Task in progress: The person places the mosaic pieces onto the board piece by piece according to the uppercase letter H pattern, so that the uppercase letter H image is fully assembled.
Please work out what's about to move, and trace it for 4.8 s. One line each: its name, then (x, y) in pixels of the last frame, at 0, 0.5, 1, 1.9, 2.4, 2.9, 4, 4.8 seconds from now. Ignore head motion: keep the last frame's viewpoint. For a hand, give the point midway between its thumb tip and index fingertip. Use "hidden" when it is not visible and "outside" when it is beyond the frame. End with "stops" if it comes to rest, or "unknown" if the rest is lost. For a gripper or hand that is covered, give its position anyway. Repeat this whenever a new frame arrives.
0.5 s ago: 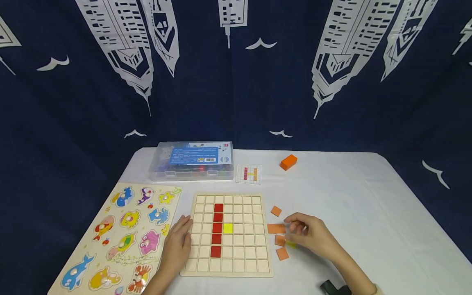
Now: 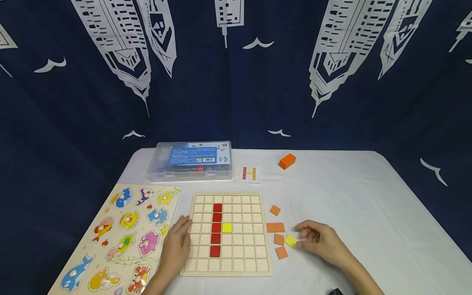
yellow square tile: (291, 241) (291, 241) (291, 240) (290, 235) (259, 226) (239, 227) stops
right hand: (301, 238) (298, 241) (298, 244) (297, 237) (268, 228) (247, 228) (283, 206) (282, 211)

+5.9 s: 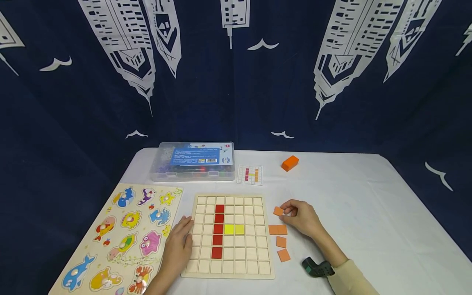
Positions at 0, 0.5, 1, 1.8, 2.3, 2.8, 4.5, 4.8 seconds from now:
orange square tile: (279, 211) (278, 204) (253, 204) (248, 209) stops
right hand: (287, 213) (285, 206) (260, 207) (257, 210) (276, 210) (292, 224) (290, 231) (290, 230)

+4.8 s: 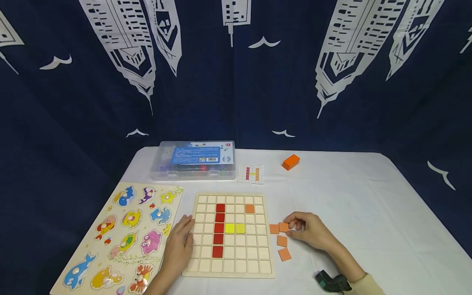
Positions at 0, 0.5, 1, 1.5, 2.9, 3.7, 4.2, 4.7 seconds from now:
orange square tile: (284, 227) (283, 214) (253, 216) stops
orange square tile: (274, 229) (274, 229) (274, 229) (274, 229) (274, 229) (275, 229) (275, 228) (281, 221)
right hand: (291, 229) (290, 217) (261, 218) (258, 219) (282, 230) (280, 230) (281, 229) (287, 224)

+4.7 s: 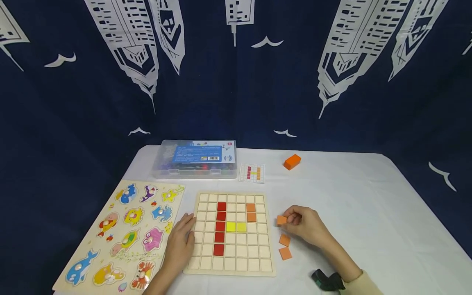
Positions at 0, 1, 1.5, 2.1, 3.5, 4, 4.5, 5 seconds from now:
orange square tile: (282, 220) (253, 226) stops
orange square tile: (285, 240) (285, 240) (285, 240) (285, 240) (284, 237) (288, 233) (260, 236) (254, 238)
right hand: (288, 223) (260, 228) (265, 225) (296, 233) (292, 240) (296, 236) (270, 238) (263, 240)

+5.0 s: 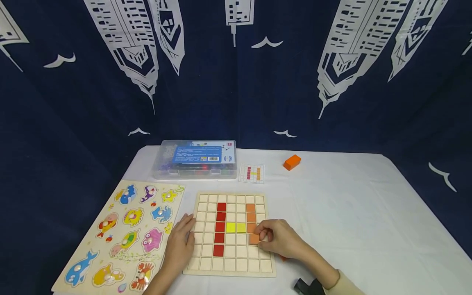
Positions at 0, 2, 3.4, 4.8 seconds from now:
orange square tile: (284, 258) (284, 258) (285, 248) hidden
right hand: (263, 241) (291, 247) (293, 250) unknown

